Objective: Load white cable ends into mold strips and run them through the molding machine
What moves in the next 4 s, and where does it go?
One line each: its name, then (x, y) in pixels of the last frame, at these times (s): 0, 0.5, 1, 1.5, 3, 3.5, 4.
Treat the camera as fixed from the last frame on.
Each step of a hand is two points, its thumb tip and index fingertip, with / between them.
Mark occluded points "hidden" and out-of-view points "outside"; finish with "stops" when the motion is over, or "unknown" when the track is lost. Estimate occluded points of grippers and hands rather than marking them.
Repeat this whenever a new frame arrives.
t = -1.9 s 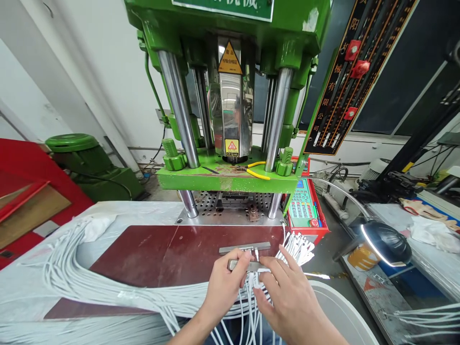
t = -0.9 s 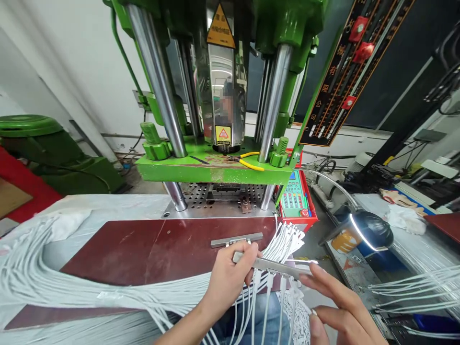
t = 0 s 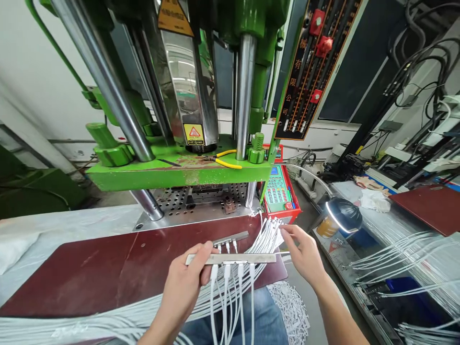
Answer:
metal mold strip: (234, 259) (230, 260) (232, 261) (240, 261) (231, 224) (216, 227) (198, 230)
bunch of white cables: (232, 302) (230, 303) (234, 305) (238, 306) (60, 305) (116, 236) (136, 249)
white plastic runner scrap: (254, 235) (240, 205) (239, 204) (301, 237) hidden hidden hidden
left hand: (213, 242)/(215, 262) (205, 245)/(212, 257) (207, 251)/(213, 260) (216, 248)/(221, 261) (56, 277)/(117, 271) (68, 227)/(65, 240) (194, 285)/(193, 301)
right hand: (281, 232)/(276, 231) (245, 218)/(249, 215) (238, 211)/(244, 209) (305, 246)/(307, 251) (235, 224)/(242, 234) unknown

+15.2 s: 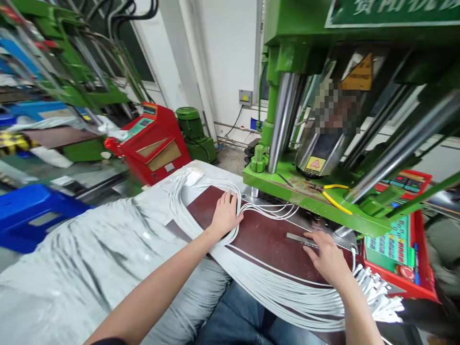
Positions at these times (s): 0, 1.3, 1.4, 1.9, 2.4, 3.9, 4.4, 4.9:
bunch of white cables: hidden (261, 264) (264, 259) (264, 263) (273, 260) (336, 328) outside (328, 320)
left hand: (244, 214)/(239, 197) (249, 267)/(246, 261) (253, 259)/(248, 258) (250, 270)/(250, 265) (268, 264)/(254, 268) unknown
right hand: (306, 247)/(303, 237) (277, 266)/(278, 274) (274, 267)/(275, 272) (273, 277)/(277, 281) (294, 275)/(297, 268) (305, 312)/(304, 315) (367, 296)/(318, 290) (341, 286)/(320, 265)

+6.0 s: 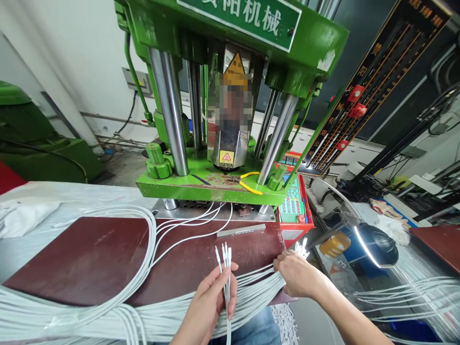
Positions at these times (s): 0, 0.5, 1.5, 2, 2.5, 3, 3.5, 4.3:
metal mold strip: (241, 230) (241, 230) (252, 258) (249, 262) (249, 262) (247, 263) (255, 260) (250, 261)
bunch of white cables: (227, 283) (232, 288) (235, 295) (235, 297) stops
left hand: (232, 266)/(235, 264) (237, 267)/(241, 269) (248, 283)/(247, 300) (251, 288)/(247, 303) (253, 287)/(246, 304) (254, 288)/(247, 304) (245, 282)/(241, 304) (248, 285)/(248, 300)
right hand: (287, 280)/(280, 271) (259, 249)/(256, 235) (247, 250)/(240, 241) (245, 258)/(235, 249) (246, 256)/(236, 246) (243, 257)/(233, 248) (251, 253)/(241, 243) (248, 256)/(238, 246)

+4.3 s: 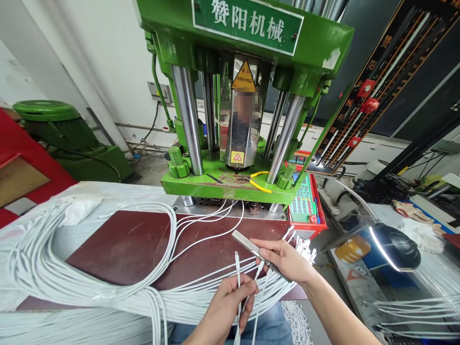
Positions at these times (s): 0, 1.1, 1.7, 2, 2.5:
left hand: (258, 278)/(258, 292) (247, 276)/(249, 293) (248, 272)/(247, 289) (238, 267)/(239, 281) (237, 272)/(237, 287)

